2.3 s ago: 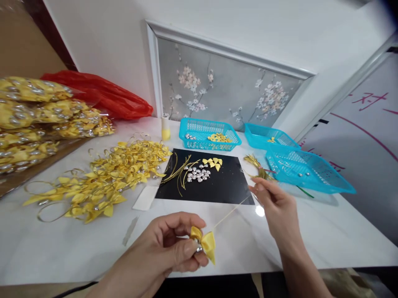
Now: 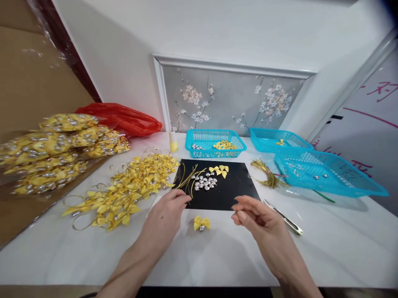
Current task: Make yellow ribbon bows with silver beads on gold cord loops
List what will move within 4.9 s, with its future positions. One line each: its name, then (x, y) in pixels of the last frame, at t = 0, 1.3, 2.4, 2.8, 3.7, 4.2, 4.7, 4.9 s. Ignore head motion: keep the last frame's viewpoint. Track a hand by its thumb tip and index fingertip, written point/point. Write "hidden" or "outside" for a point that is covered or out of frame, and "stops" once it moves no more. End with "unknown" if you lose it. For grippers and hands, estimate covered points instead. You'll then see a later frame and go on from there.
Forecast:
gold cord piece: (192, 187) (212, 229) (210, 236) (210, 238) (212, 252) (213, 255) (211, 249) (211, 252)
sewing needle with thread: hidden (219, 209) (212, 229) stops
left hand: (184, 202)/(196, 203) (211, 234)/(209, 227) (208, 243)/(206, 231) (210, 245)/(209, 236) (212, 245)/(206, 240) (209, 244)/(216, 250) (207, 239)/(211, 257) (206, 239)/(213, 254)
right hand: (237, 209)/(235, 200) (220, 218)/(206, 211) (224, 233)/(208, 217) (223, 233)/(205, 219) (220, 235)/(206, 249) (221, 244)/(210, 255) (220, 242)/(206, 241) (220, 243)/(205, 248)

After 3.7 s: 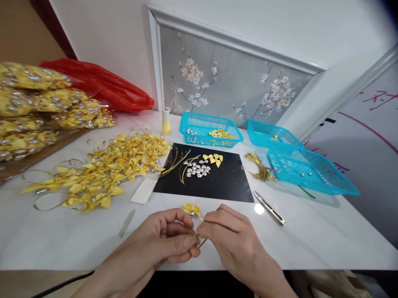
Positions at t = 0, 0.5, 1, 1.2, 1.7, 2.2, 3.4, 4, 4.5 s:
yellow ribbon bow with silver bead: (192, 210) (192, 210) (192, 210) (192, 210) (192, 210) (192, 210) (191, 212) (193, 220) (190, 217)
gold cord piece: (202, 242) (202, 245) (201, 239) (201, 241) (201, 241) (200, 241) (184, 219) (196, 231) (186, 238)
left hand: (203, 236)/(195, 229) (199, 234)/(205, 240) (197, 228)/(200, 246) (196, 228)/(202, 244) (191, 232)/(201, 226) (193, 229)/(199, 243) (183, 216)/(187, 228) (186, 221)/(194, 235) (181, 223)/(189, 236)
right hand: (211, 225)/(195, 238) (211, 234)/(199, 244) (211, 232)/(196, 231) (210, 233)/(195, 238) (213, 233)/(197, 240) (213, 233)/(196, 241) (203, 206)/(197, 213) (205, 217)/(194, 224) (200, 225)/(189, 227)

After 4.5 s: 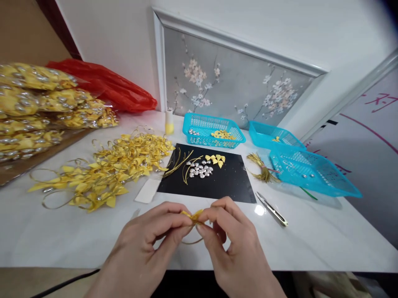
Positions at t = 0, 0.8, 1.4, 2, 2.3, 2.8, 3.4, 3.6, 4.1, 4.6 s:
yellow ribbon bow with silver bead: (196, 216) (192, 220) (193, 222) (194, 224) (193, 222) (196, 220) (192, 218) (193, 217) (190, 218) (193, 221)
sewing needle with thread: hidden hidden hidden hidden hidden (208, 210) (208, 223) (191, 231) (194, 225) (195, 228)
left hand: (188, 222)/(195, 235) (183, 224)/(198, 234) (186, 226)/(194, 226) (182, 222)/(194, 226) (183, 224)/(192, 225) (190, 223)/(191, 227) (186, 220)/(187, 221) (188, 218)/(188, 221) (190, 220)/(185, 226) (190, 219)/(189, 227)
right hand: (206, 224)/(195, 225) (206, 224)/(193, 232) (208, 226)/(197, 238) (211, 228)/(200, 240) (207, 228)/(193, 240) (222, 223)/(204, 216) (216, 221)/(206, 232) (205, 234)/(192, 240) (205, 231)/(194, 235) (207, 230)/(196, 241)

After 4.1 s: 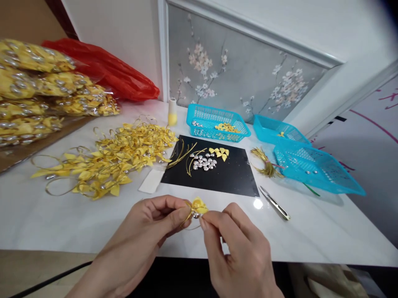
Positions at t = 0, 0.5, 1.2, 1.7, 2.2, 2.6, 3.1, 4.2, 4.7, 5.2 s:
yellow ribbon bow with silver bead: (198, 208) (200, 211) (199, 215) (200, 216) (200, 219) (199, 216) (198, 215) (197, 218) (198, 219) (198, 213)
gold cord piece: (192, 225) (193, 226) (194, 230) (194, 230) (193, 232) (193, 230) (192, 231) (190, 234) (192, 230) (191, 234)
sewing needle with thread: (200, 215) (200, 218) hidden hidden (201, 225) (203, 219) (201, 218) hidden hidden hidden
left hand: (196, 210)/(191, 216) (195, 209)/(194, 216) (195, 214)/(190, 228) (194, 217)/(190, 230) (191, 218)/(189, 229) (195, 216)/(190, 229) (199, 217)/(190, 228) (200, 223)/(190, 232) (200, 221)/(192, 231) (193, 213)/(188, 224)
right hand: (211, 221)/(200, 225) (213, 220)/(201, 231) (211, 219)/(200, 227) (212, 219)/(199, 228) (209, 223)/(199, 228) (216, 220)/(197, 221) (215, 218)/(195, 218) (216, 220)/(194, 219) (210, 217)/(200, 224) (227, 211)/(215, 203)

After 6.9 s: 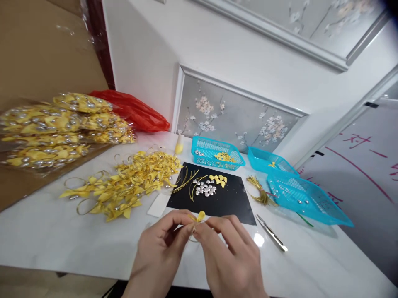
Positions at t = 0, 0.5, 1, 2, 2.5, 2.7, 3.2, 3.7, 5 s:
yellow ribbon bow with silver bead: (200, 217) (189, 205) (210, 231) (218, 232) (224, 230) (221, 227) (218, 227) (216, 226) (215, 225)
gold cord piece: (195, 233) (188, 215) (203, 245) (218, 244) (223, 242) (214, 241) (214, 239) (213, 238) (213, 235)
left hand: (195, 222)/(195, 226) (181, 208)/(184, 213) (207, 227)/(204, 237) (213, 233)/(219, 236) (220, 229)/(217, 241) (218, 227)/(216, 234) (217, 225)/(213, 231) (217, 223)/(213, 230) (219, 224)/(210, 233)

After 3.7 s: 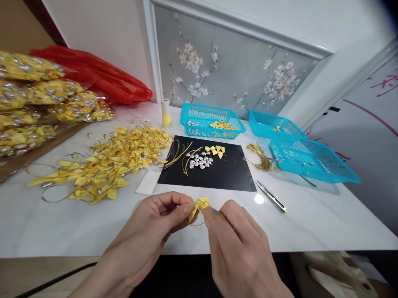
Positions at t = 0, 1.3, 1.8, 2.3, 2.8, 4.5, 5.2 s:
gold cord piece: (197, 219) (196, 217) (194, 218) (196, 223) (194, 215) (195, 228) (195, 223)
sewing needle with thread: hidden (204, 209) hidden hidden hidden hidden (213, 205)
left hand: (201, 202)/(197, 210) (202, 204)/(192, 215) (202, 207)/(198, 215) (204, 212)/(202, 212) (200, 217)/(202, 211) (195, 212)/(196, 215) (197, 210)/(204, 211)
right hand: (214, 220)/(200, 213) (216, 207)/(205, 216) (211, 210)/(198, 216) (210, 207)/(202, 217) (207, 210)/(198, 217) (235, 211)/(227, 199) (218, 207)/(211, 211)

